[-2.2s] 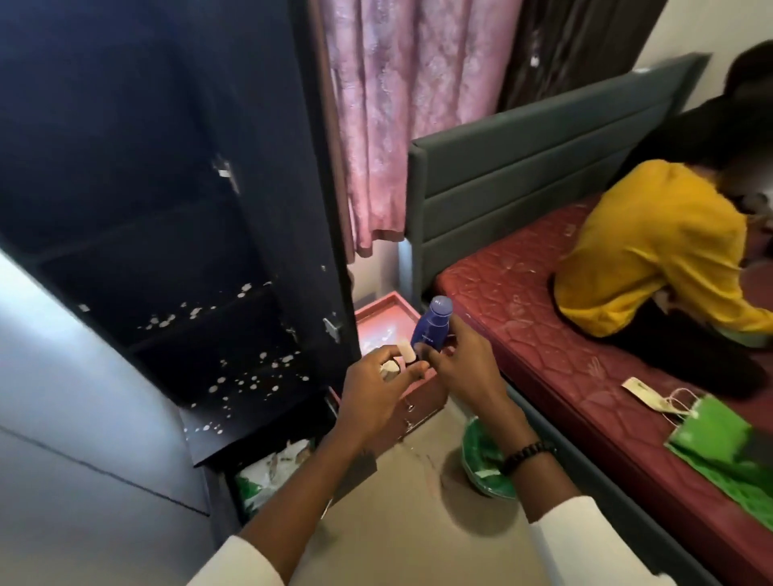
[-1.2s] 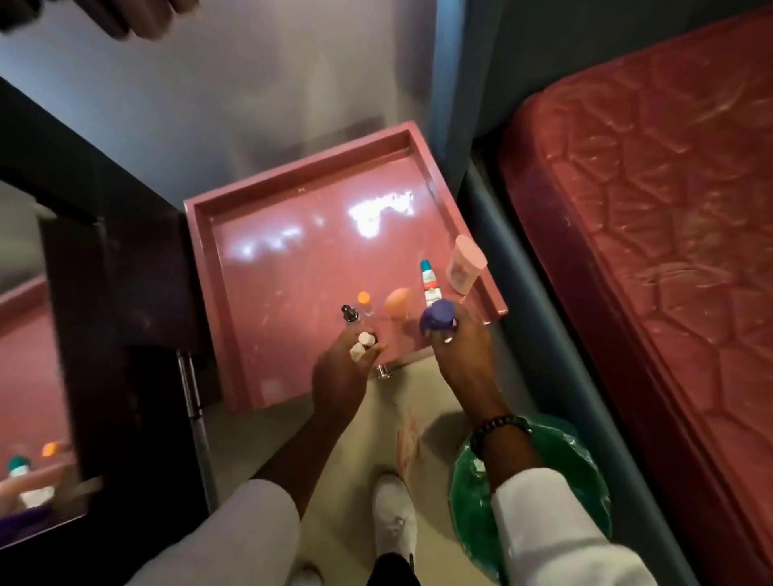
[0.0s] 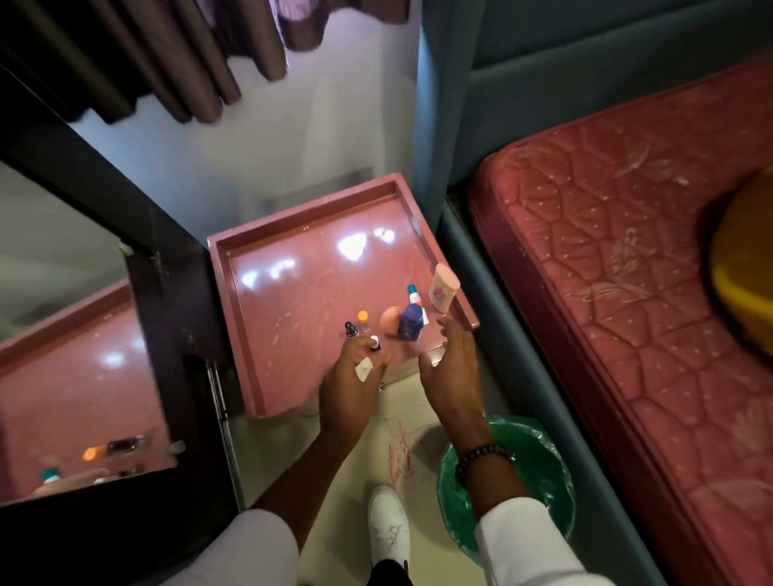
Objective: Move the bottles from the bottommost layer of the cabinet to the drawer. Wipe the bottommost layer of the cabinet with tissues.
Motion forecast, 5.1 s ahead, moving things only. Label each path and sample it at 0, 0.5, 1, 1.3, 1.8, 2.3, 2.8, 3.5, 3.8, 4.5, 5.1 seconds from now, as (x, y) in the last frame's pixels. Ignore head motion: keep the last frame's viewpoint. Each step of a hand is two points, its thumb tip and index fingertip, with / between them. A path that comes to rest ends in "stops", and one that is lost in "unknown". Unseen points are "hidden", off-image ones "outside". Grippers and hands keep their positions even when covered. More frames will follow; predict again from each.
crumpled white tissue: (364, 369) hidden hidden hidden hidden hidden hidden hidden hidden hidden outside

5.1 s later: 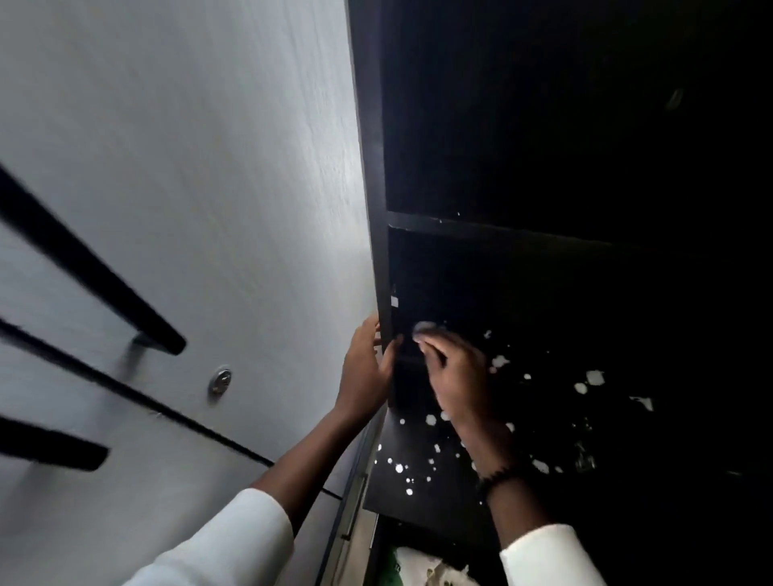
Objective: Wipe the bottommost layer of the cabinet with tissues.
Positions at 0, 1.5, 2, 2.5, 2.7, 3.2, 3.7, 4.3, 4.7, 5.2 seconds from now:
crumpled white tissue: (424, 330) (440, 349) (479, 354) (540, 356) (488, 364) (568, 371) (608, 366) (551, 343) (543, 345) (563, 362)
left hand: (401, 336)/(399, 317) (398, 344)/(391, 329) (398, 341)/(396, 331) (398, 340)/(394, 328) (399, 339)/(394, 330) (491, 387)/(491, 369) (522, 375)/(523, 351) (485, 358)/(488, 320) (499, 364)/(504, 332) (498, 364)/(507, 335)
right hand: (425, 349)/(417, 339) (445, 367)/(434, 355) (485, 374)/(477, 358) (544, 370)/(538, 354) (490, 383)/(483, 364) (571, 387)/(564, 369) (602, 391)/(595, 368) (563, 369)/(544, 350) (553, 376)/(541, 351) (621, 420)/(613, 423)

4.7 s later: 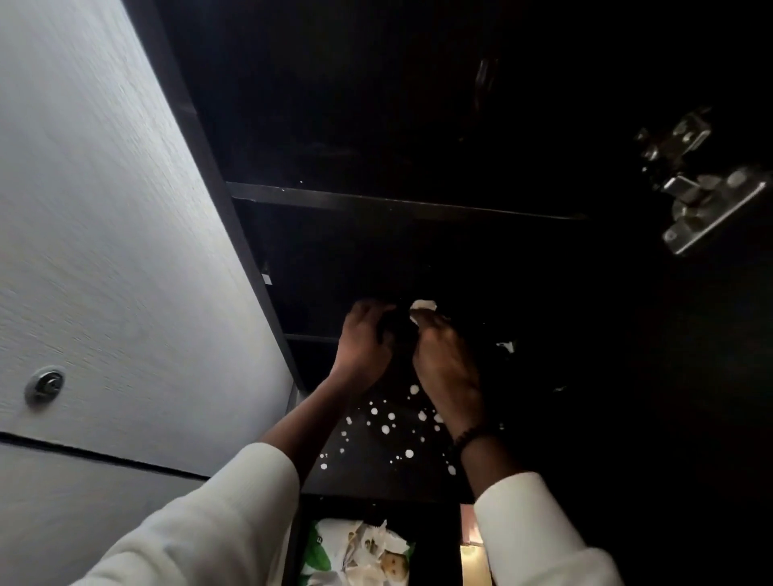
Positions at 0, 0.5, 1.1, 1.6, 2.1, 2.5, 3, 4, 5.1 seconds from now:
crumpled white tissue: (423, 308) (441, 321) (462, 336) (480, 336) (382, 290) (481, 307) (495, 319) (488, 330) (402, 309)
left hand: (387, 331)/(391, 301) (386, 331)/(393, 303) (387, 332)/(395, 305) (387, 330)/(395, 304) (355, 316)/(357, 297) (346, 318)/(350, 292) (352, 319)/(354, 296) (352, 320)/(357, 297) (309, 335)/(311, 304)
right hand: (432, 335)/(422, 314) (488, 364)/(484, 368) (463, 367)/(450, 344) (479, 360)/(471, 337) (370, 324)/(370, 305) (479, 325)/(476, 312) (455, 341)/(490, 324) (450, 354)/(476, 361) (404, 336)/(395, 312)

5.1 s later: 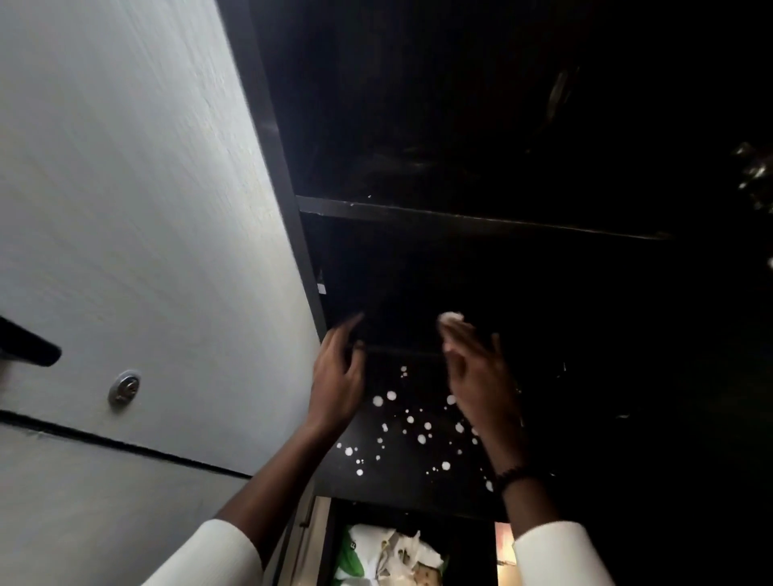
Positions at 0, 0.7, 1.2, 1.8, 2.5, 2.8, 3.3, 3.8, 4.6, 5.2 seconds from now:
crumpled white tissue: (451, 320) (388, 378) (326, 460) (345, 423) (362, 406) (367, 394) (389, 371) (438, 375) (460, 403) (460, 424)
left hand: (357, 343)/(359, 312) (331, 435)/(337, 423) (312, 466)/(319, 458) (317, 453)/(326, 442) (327, 427)/(329, 411) (335, 428)/(332, 407) (358, 412)/(354, 393) (381, 403)/(384, 385) (371, 410)/(377, 398) (386, 447)/(385, 417)
right hand: (452, 348)/(442, 323) (397, 400)/(389, 385) (331, 479)/(321, 468) (351, 433)/(342, 430) (370, 416)/(359, 411) (371, 411)/(359, 406) (396, 385)/(386, 372) (444, 393)/(438, 378) (459, 429)/(450, 409) (458, 448)/(452, 429)

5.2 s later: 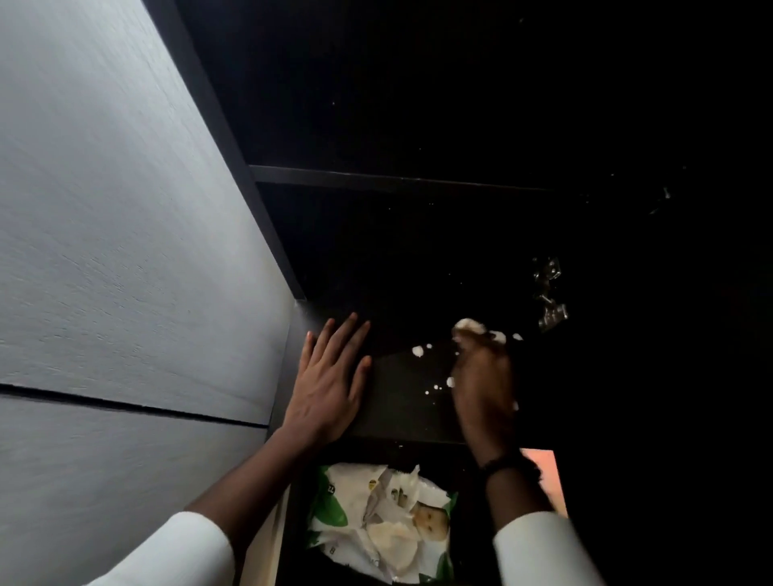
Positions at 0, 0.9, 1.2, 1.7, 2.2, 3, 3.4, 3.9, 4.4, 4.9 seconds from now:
crumpled white tissue: (469, 329) (515, 326) (514, 338) (494, 386) (526, 404) (512, 368) (450, 369) (410, 278) (441, 298) (501, 375)
left hand: (367, 360)/(364, 322) (361, 361)/(360, 329) (360, 361)/(360, 329) (350, 365)/(355, 337) (353, 366)/(359, 338) (405, 351)/(411, 320) (383, 344)/(385, 315) (359, 329)/(362, 302) (374, 328)/(374, 296) (339, 348)/(343, 322)
right hand: (466, 359)/(458, 335) (513, 353)/(514, 339) (499, 384)/(508, 352) (483, 426)/(485, 392) (493, 428)/(518, 401) (465, 394)/(500, 367) (406, 408)/(433, 370) (381, 310)/(399, 278) (431, 326)/(434, 303) (488, 406)/(498, 376)

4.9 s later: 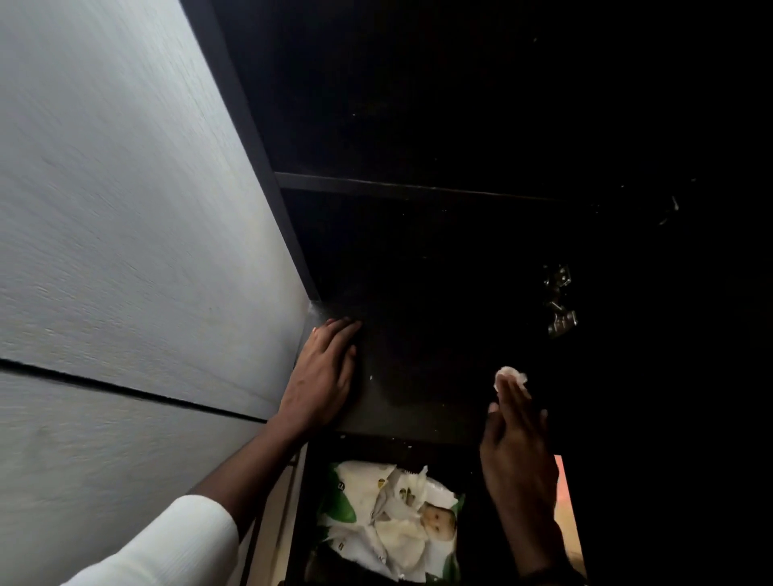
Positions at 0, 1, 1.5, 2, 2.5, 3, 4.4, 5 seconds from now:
crumpled white tissue: (510, 379) (516, 413) (509, 422) (493, 330) (500, 329) (446, 382) (566, 375) hidden
left hand: (352, 348)/(356, 323) (362, 388)/(368, 359) (351, 387)/(355, 354) (326, 368)/(329, 338) (353, 354)/(358, 327) (326, 360)/(329, 336) (474, 290)/(487, 218) (720, 116)/outside
right hand: (497, 409)/(507, 381) (511, 443)/(512, 419) (503, 457)/(507, 423) (487, 355)/(488, 335) (488, 348)/(495, 330) (452, 409)/(441, 384) (537, 405)/(537, 396) unknown

